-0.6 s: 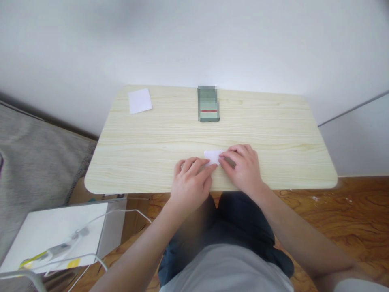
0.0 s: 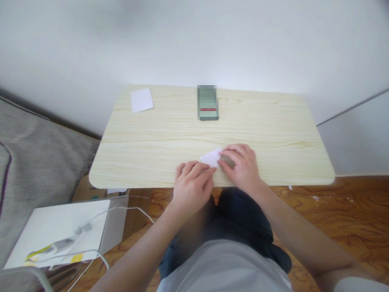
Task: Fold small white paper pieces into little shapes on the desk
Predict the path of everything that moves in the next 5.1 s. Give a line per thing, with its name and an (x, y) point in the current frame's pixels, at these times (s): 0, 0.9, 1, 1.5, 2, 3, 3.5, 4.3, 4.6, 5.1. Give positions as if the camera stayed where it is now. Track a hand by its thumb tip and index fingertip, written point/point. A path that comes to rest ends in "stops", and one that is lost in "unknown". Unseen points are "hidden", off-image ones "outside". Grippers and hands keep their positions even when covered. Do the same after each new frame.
small folded white paper: (212, 158) (214, 160) (214, 160) (215, 157) (216, 155) (213, 158) (215, 166) (214, 170) stops
left hand: (210, 177)/(217, 171) (204, 171)/(213, 166) (207, 171)/(213, 168) (211, 161)/(211, 162) (211, 159)/(212, 160) (205, 161)/(209, 161) (218, 180)/(220, 175) (211, 178)/(211, 169) (210, 177)/(212, 172) (210, 175)/(212, 172)
right hand: (220, 161)/(220, 155) (220, 161)/(220, 159) (220, 161)/(219, 161) (219, 163)/(218, 162) (217, 163)/(218, 162) (217, 164)/(218, 162) (218, 158)/(216, 156) (222, 170)/(218, 170) (220, 180)/(218, 171) (221, 174)/(218, 171)

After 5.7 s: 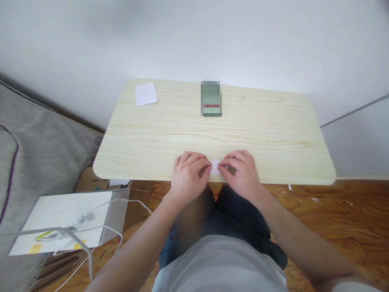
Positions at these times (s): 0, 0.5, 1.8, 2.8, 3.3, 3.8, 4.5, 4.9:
small folded white paper: (215, 167) (215, 168) (219, 160) (220, 161) (219, 159) (219, 155) (251, 2) outside
left hand: (210, 166)/(211, 168) (204, 168)/(213, 169) (214, 157)/(213, 156) (211, 158)/(213, 158) (213, 160)/(212, 159) (216, 154)/(214, 152) outside/(231, 11) outside
right hand: (220, 166)/(220, 167) (227, 166)/(218, 167) (223, 159)/(222, 157) (228, 158)/(227, 156) (225, 159)/(226, 157) (225, 155)/(227, 152) outside/(247, 11) outside

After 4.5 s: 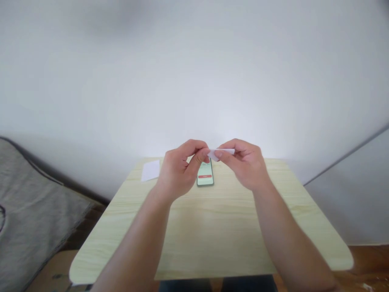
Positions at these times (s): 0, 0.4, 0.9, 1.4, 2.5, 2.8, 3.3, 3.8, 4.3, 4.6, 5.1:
small folded white paper: (217, 153) (217, 141) (214, 143) (212, 143) (211, 139) (215, 135) (216, 135) (218, 134) (220, 135) (220, 136) (218, 144)
left hand: (207, 152)/(208, 155) (212, 138)/(212, 141) (211, 145)/(211, 146) (207, 142)/(208, 143) (204, 140)/(205, 137) (207, 141)/(209, 136) (209, 143)/(213, 136) (211, 144)/(216, 138) (213, 149)/(222, 140) (216, 156)/(221, 141) (210, 142)/(211, 137)
right hand: (215, 153)/(216, 154) (218, 136)/(217, 140) (216, 144)/(216, 144) (220, 142)/(218, 144) (222, 138)/(218, 139) (220, 137)/(221, 129) (221, 136)/(223, 127) (224, 138)/(224, 126) (226, 136)/(225, 128) (222, 136)/(223, 129) (217, 142)/(220, 130)

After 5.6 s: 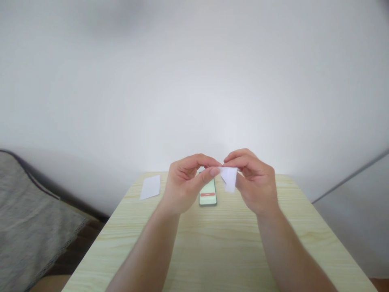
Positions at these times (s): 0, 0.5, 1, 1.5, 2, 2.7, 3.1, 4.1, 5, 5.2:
small folded white paper: (229, 177) (225, 176) (226, 177) (225, 175) (223, 174) (221, 178) (220, 174) (223, 170) (220, 170) (220, 173)
left hand: (219, 170)/(222, 168) (221, 175)/(220, 170) (220, 171)/(220, 170) (220, 171)/(216, 171) (220, 174)/(217, 175) (219, 172)/(217, 178) (217, 169)/(214, 173) (217, 178)/(223, 178) (214, 171)/(216, 169) (211, 171)/(218, 170)
right hand: (224, 171)/(225, 169) (224, 171)/(221, 173) (225, 170)/(224, 168) (228, 171)/(223, 175) (226, 173)/(226, 174) (225, 173)/(225, 177) (219, 177)/(224, 181) (224, 174)/(230, 181) (226, 172)/(225, 169) (229, 170)/(226, 171)

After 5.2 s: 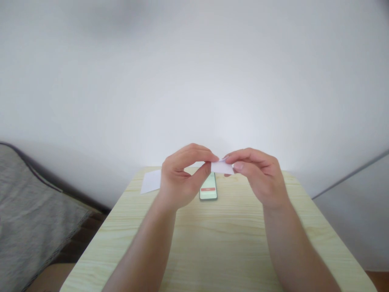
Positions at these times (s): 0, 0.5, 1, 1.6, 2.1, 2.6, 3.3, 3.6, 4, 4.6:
small folded white paper: (222, 166) (226, 168) (223, 167) (221, 163) (221, 165) (220, 169) (222, 164) (223, 161) (222, 156) (222, 163)
left hand: (213, 165)/(220, 163) (216, 169)/(228, 163) (218, 163)/(217, 156) (220, 164)/(220, 167) (218, 160)/(214, 170) (220, 163)/(213, 178) (220, 166)/(210, 181) (218, 160)/(213, 176) (219, 160)/(216, 157) (220, 168)/(217, 159)
right hand: (231, 164)/(229, 164) (230, 161)/(233, 158) (231, 160)/(229, 159) (227, 161)/(227, 161) (227, 163)/(227, 171) (225, 166)/(225, 178) (223, 164)/(224, 176) (222, 164)/(223, 176) (221, 164)/(222, 179) (228, 168)/(228, 162)

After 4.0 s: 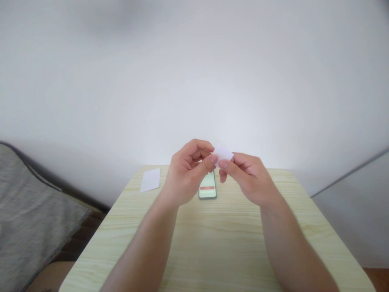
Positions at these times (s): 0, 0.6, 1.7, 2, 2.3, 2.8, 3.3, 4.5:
small folded white paper: (222, 155) (222, 162) (223, 161) (221, 162) (222, 162) (224, 165) (225, 166) (223, 158)
left hand: (218, 158)/(216, 155) (220, 167)/(217, 157) (220, 167)/(213, 154) (222, 167)/(218, 158) (223, 167)/(218, 158) (224, 165)/(220, 169) (221, 164)/(218, 171) (217, 158)/(213, 162)
right hand: (221, 163)/(221, 177) (228, 167)/(227, 160) (229, 161)/(235, 156) (226, 160)/(225, 159) (227, 160)/(227, 159) (227, 160)/(227, 161) (227, 158)/(227, 159) (228, 159)/(223, 165)

